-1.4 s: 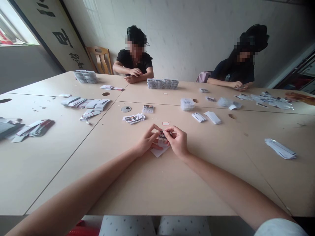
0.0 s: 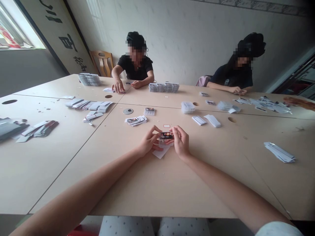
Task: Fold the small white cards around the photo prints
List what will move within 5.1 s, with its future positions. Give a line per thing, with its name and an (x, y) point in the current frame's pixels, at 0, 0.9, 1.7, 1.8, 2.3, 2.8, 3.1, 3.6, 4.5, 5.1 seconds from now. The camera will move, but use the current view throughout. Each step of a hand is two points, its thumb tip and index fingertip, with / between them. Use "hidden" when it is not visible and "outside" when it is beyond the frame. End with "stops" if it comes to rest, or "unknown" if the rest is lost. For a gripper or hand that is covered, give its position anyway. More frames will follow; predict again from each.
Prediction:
right hand: (174, 128)/(170, 132) (176, 125)/(175, 129) (163, 138)/(168, 127) (159, 143)/(164, 128) (167, 132)/(169, 130) (168, 131)/(170, 133) (168, 132)/(170, 135) (168, 135)/(169, 137) (169, 133)/(170, 136) (170, 130)/(172, 133)

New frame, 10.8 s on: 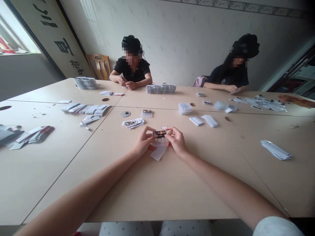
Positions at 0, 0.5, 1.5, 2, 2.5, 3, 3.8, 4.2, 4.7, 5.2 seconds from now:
clear plastic case with dark photo label: (159, 137) (160, 136) (161, 137) (159, 134) (157, 133) (159, 129) (156, 115) (150, 112) (147, 113) (147, 113)
left hand: (160, 134)/(155, 133) (159, 134)/(155, 131) (159, 135)/(156, 132) (156, 132)/(156, 128) (152, 135)/(154, 125) (153, 133)/(157, 126) (134, 126)/(137, 120) (134, 126)/(135, 122) (134, 127)/(137, 125) (134, 127)/(137, 126)
right hand: (165, 135)/(165, 131) (167, 134)/(164, 128) (168, 130)/(167, 131) (164, 133)/(165, 127) (158, 141)/(162, 126) (161, 136)/(167, 123) (156, 120)/(161, 111) (151, 117)/(154, 109) (150, 117)/(153, 106) (158, 114)/(161, 105)

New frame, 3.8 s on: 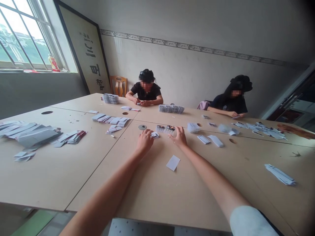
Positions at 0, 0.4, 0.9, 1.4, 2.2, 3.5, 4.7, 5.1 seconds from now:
clear plastic case with dark photo label: (170, 130) (164, 127) (161, 127) stops
clear plastic case with white contents: (193, 126) (193, 126) (193, 126) (193, 126) (193, 126) (190, 127) (172, 142) (174, 140)
photo label with white backing: hidden hidden hidden (153, 136) (153, 136) (151, 135) (162, 139) (167, 142)
left hand: (151, 137)/(154, 132) (150, 138)/(151, 134) (150, 138)/(152, 137) (150, 139)/(152, 138) (150, 136)/(151, 136) (150, 137)/(152, 134) (165, 141)/(168, 140) (168, 144)/(171, 143)
right hand: (170, 134)/(174, 127) (164, 131)/(167, 124) (164, 131)/(166, 122) (170, 129)/(174, 122) (188, 131)/(187, 128) (193, 128)/(190, 126) (175, 143)/(173, 144) (172, 142)/(169, 146)

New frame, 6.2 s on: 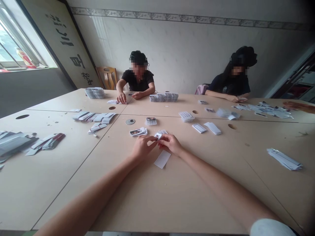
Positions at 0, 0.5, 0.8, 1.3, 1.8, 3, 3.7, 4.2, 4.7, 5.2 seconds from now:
photo label with white backing: (158, 136) (158, 137) (157, 137) (158, 136) (159, 136) (160, 135) (161, 134) (162, 135) (163, 133) (164, 133)
left hand: (157, 140)/(158, 140) (156, 140)/(156, 142) (156, 140)/(156, 141) (155, 138)/(154, 141) (155, 138)/(154, 140) (155, 138)/(153, 140) (153, 137)/(152, 140) stops
right hand: (158, 140)/(158, 142) (158, 141)/(158, 142) (159, 141)/(159, 141) (160, 139)/(161, 141) (163, 139)/(163, 141) (167, 137)/(167, 140) (169, 136)/(168, 140) (170, 136)/(170, 140) (172, 134)/(172, 138) (174, 132)/(175, 136)

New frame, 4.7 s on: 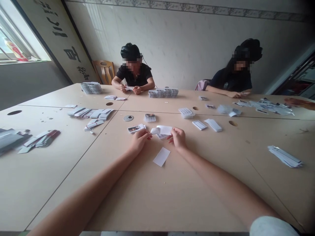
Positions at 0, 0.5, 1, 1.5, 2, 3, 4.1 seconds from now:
photo label with white backing: (162, 130) (163, 130) (161, 131) (161, 137) (164, 140) (164, 137) (165, 137)
left hand: (151, 134)/(150, 137) (150, 133)/(149, 136) (150, 132)/(150, 133) (151, 136)/(155, 132) (156, 138)/(160, 141) (156, 137)/(162, 134) (156, 138)/(163, 132)
right hand: (171, 131)/(171, 135) (173, 130)/(174, 134) (170, 130)/(170, 134) (167, 129)/(167, 133) (164, 131)/(163, 133) (170, 130)/(170, 134) (171, 129)/(171, 133)

